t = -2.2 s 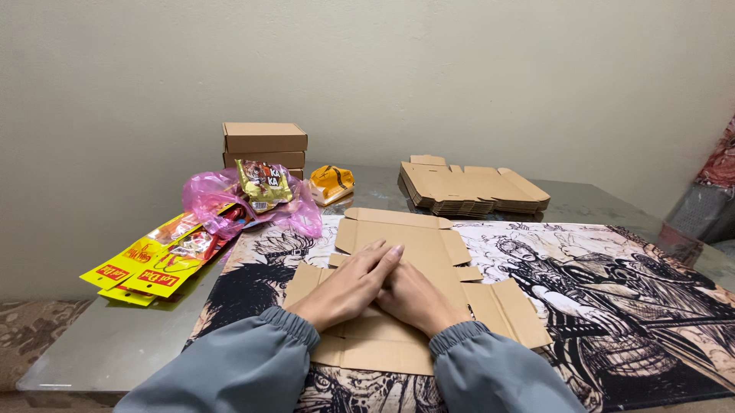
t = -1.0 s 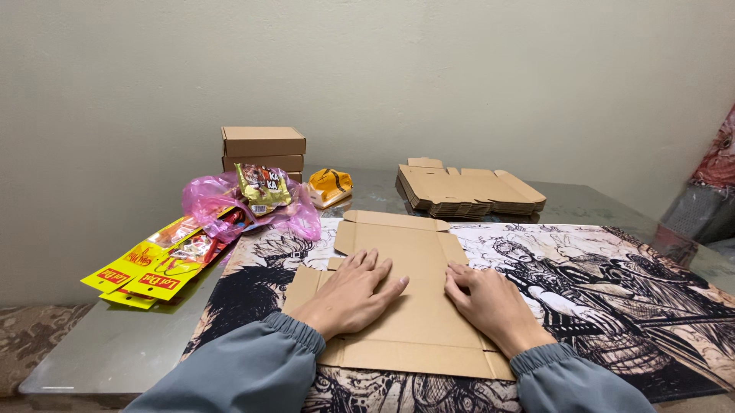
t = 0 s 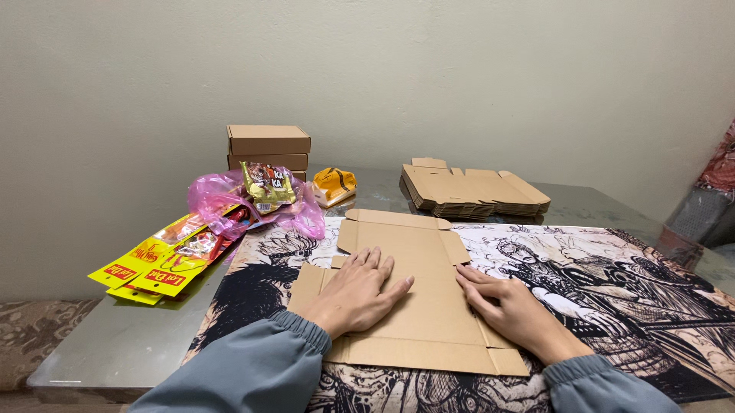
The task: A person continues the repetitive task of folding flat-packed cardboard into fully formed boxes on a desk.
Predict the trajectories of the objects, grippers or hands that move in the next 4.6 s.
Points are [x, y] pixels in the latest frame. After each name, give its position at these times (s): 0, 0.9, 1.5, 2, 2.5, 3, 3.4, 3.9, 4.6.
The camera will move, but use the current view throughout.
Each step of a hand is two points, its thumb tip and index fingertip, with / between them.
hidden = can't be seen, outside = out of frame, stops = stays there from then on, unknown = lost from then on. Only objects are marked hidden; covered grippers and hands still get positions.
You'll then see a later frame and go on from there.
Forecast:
left hand: [412, 281]/[391, 259] [405, 258]/[402, 247] [389, 236]/[386, 226] [359, 258]/[362, 240] [359, 243]/[354, 232] [387, 265]/[361, 243] [387, 271]/[363, 247] [386, 271]/[364, 247] [386, 280]/[369, 243]
right hand: [466, 291]/[453, 278] [383, 292]/[379, 278] [356, 307]/[348, 268] [347, 298]/[354, 259] [327, 304]/[325, 280] [339, 314]/[326, 276] [347, 317]/[335, 284] [346, 319]/[336, 290] [347, 344]/[339, 266]

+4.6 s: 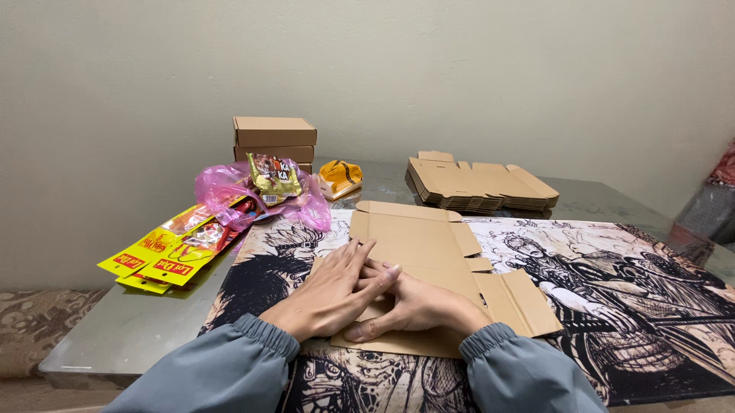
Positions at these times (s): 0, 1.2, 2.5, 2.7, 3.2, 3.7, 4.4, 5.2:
left hand: [395, 274]/[377, 236] [403, 287]/[370, 246] [395, 287]/[368, 248] [394, 286]/[368, 248] [398, 296]/[378, 255] [405, 306]/[380, 258] [412, 320]/[386, 260] [408, 308]/[388, 259]
right hand: [355, 337]/[347, 259] [365, 319]/[364, 262] [368, 321]/[361, 263] [369, 318]/[364, 267] [400, 326]/[392, 268] [435, 330]/[421, 270] [492, 340]/[471, 279] [497, 336]/[473, 280]

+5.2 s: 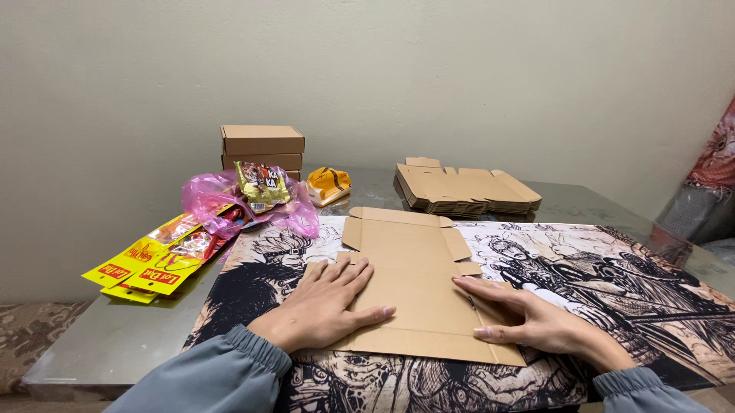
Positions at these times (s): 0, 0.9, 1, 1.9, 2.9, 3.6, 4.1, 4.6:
flat cardboard box blank: [403, 285] [403, 283] [403, 284] [402, 282] [400, 285] [396, 284] [389, 279] [390, 279]
left hand: [391, 310]/[373, 263] [359, 341]/[371, 262] [360, 342]/[371, 263] [396, 321]/[378, 265] [396, 316]/[379, 265] [395, 314]/[377, 265] stops
right hand: [478, 336]/[455, 282] [477, 332]/[455, 282] [471, 333]/[452, 282] [489, 320]/[473, 273] [488, 306]/[472, 272] [492, 310]/[484, 308] [476, 295]/[470, 272] [465, 312]/[482, 305]

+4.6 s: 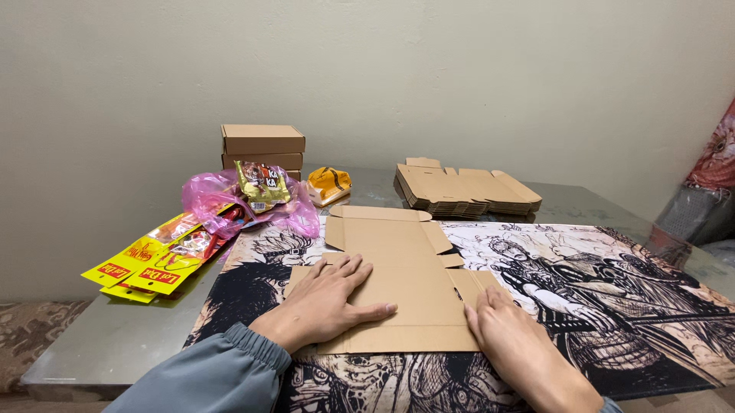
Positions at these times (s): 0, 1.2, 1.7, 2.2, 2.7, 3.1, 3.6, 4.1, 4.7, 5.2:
flat cardboard box blank: [390, 280] [402, 306] [394, 305] [393, 302] stops
left hand: [394, 310]/[372, 271] [425, 402]/[452, 356] [372, 301]/[366, 278] [357, 281]/[345, 252] [363, 274]/[354, 247] [363, 273]/[356, 247] [363, 273]/[355, 247] [348, 255]/[346, 237] [330, 218]/[332, 218] [339, 233]/[337, 225]
right hand: [465, 313]/[482, 306] [456, 266]/[460, 274] [394, 248]/[411, 240] [407, 250]/[416, 257] [399, 246]/[408, 240] [379, 257]/[400, 244] [364, 269]/[377, 264] [351, 255]/[355, 264] [303, 278]/[309, 277] [297, 315]/[305, 273]

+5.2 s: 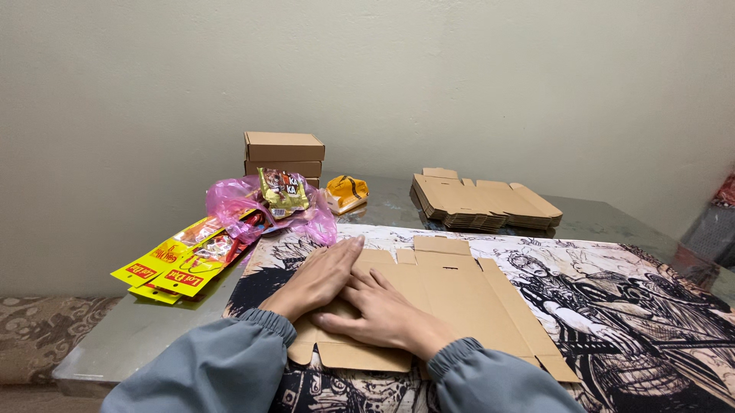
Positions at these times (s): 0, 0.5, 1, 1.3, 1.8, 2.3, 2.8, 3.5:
left hand: [361, 243]/[357, 234] [371, 262]/[364, 249] [376, 283]/[367, 259] [378, 285]/[365, 263] [378, 286]/[369, 272] [399, 317]/[377, 271] [393, 309]/[377, 272] [393, 308]/[378, 270]
right hand: [318, 322]/[325, 280] [365, 345]/[357, 283] [362, 334]/[362, 282] [406, 338]/[393, 286] [505, 332]/[492, 294] [526, 347]/[501, 306] [500, 346]/[488, 297] [478, 355]/[472, 300]

